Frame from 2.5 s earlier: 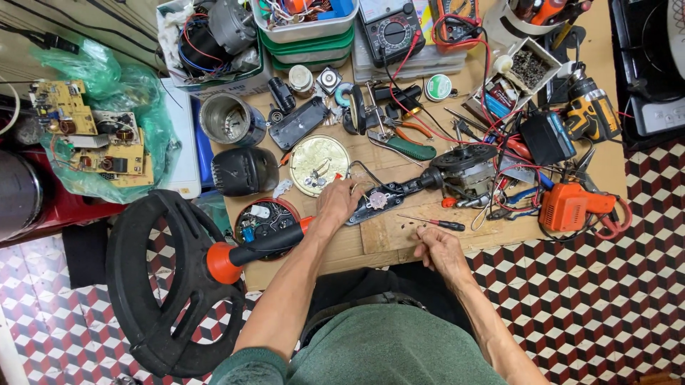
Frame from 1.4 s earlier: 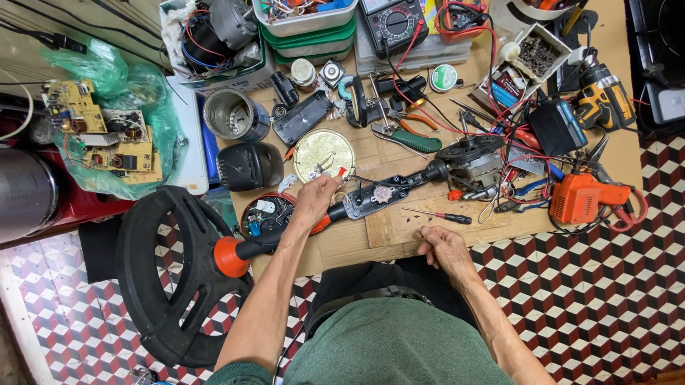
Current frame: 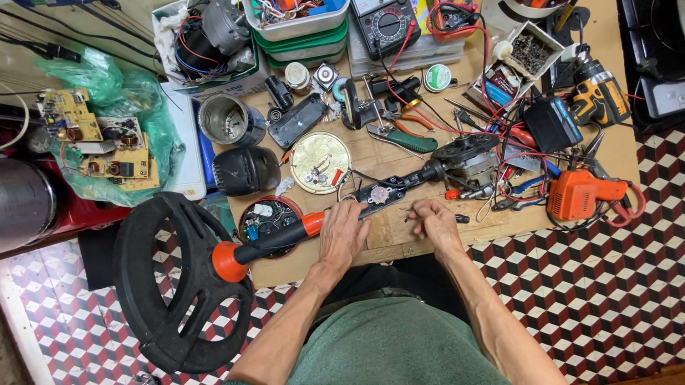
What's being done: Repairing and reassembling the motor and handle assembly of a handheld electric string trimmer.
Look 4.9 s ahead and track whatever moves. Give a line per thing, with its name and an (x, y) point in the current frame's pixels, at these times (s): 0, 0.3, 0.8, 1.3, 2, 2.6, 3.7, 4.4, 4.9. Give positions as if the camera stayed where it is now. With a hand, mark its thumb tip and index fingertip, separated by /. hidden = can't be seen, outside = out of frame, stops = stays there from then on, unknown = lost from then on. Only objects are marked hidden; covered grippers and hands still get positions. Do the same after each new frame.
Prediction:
black and orange trimmer motor and handle assembly: (348, 206) (354, 205) (360, 200) (363, 200) (358, 201) (356, 204) (340, 206) stops
small red capacitor: (337, 178) (337, 178) (337, 178) (337, 178) (337, 178) (337, 178) (335, 173) (335, 170) (324, 161)
left hand: (367, 223)/(361, 206) (373, 206)/(369, 193) (376, 200)/(374, 190) (378, 199)/(375, 192) (375, 200)/(372, 193) (374, 203)/(371, 197) (325, 177)/(321, 169) (331, 172)/(325, 174) (315, 166)/(314, 161)
right hand: (420, 207)/(414, 209) (413, 193)/(409, 194) (408, 186)/(410, 192) (407, 187)/(412, 193) (403, 186)/(410, 193) (402, 188)/(408, 193) (416, 215)/(410, 211) (417, 212)/(412, 209) (396, 201)/(393, 197)

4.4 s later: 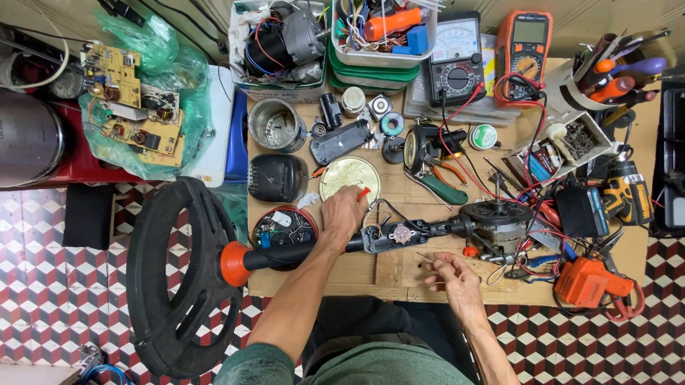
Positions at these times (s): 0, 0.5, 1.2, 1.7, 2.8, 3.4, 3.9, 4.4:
black and orange trimmer motor and handle assembly: (369, 240) (369, 240) (369, 239) (372, 253) stops
small red capacitor: (364, 194) (356, 184) (352, 180) stops
left hand: (364, 199)/(357, 198) (351, 190)/(351, 184) (364, 214)/(365, 208) (370, 220)/(371, 211) (373, 210)/(369, 204) (347, 210)/(347, 205) (331, 203)/(332, 197) (356, 210)/(353, 205)
right hand: (440, 262)/(434, 257) (427, 250)/(423, 243) (413, 220)/(412, 208) (410, 219)/(415, 204) (423, 243)/(431, 226) (415, 248)/(422, 230) (416, 251)/(422, 232) (425, 254)/(431, 236)

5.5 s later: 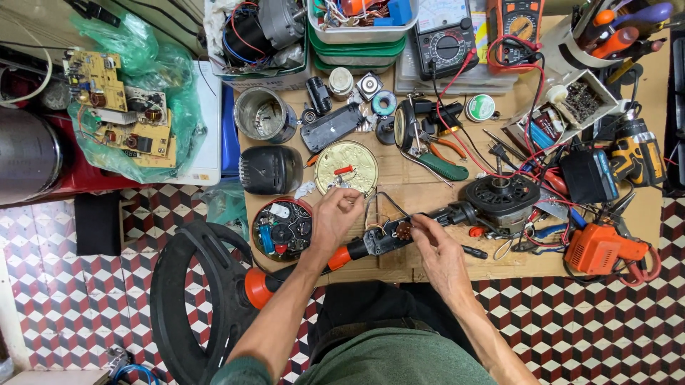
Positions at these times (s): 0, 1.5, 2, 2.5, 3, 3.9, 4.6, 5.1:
left hand: (359, 204)/(358, 199) (319, 181)/(320, 181) (328, 190)/(326, 180) (348, 195)/(349, 189) (351, 196)/(351, 191) (358, 189)/(360, 192) (363, 193)/(357, 185) (392, 208)/(394, 197)
right hand: (415, 232)/(415, 217) (405, 237)/(408, 212) (409, 238)/(410, 215) (411, 236)/(411, 214) (413, 233)/(412, 215) (416, 234)/(415, 215) (425, 243)/(427, 220) (435, 248)/(431, 230)

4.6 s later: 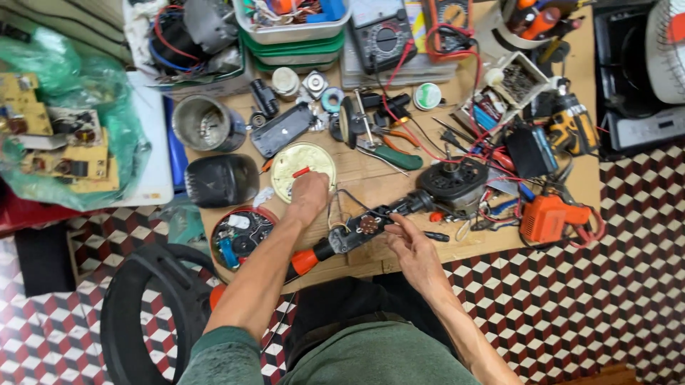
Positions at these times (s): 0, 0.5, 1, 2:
left hand: (329, 195)/(322, 187) (356, 208)/(357, 196) (352, 216)/(359, 218) (421, 223)/(424, 223)
right hand: (393, 238)/(393, 215) (403, 243)/(398, 225) (404, 249)/(394, 232) (595, 261)/(596, 248)

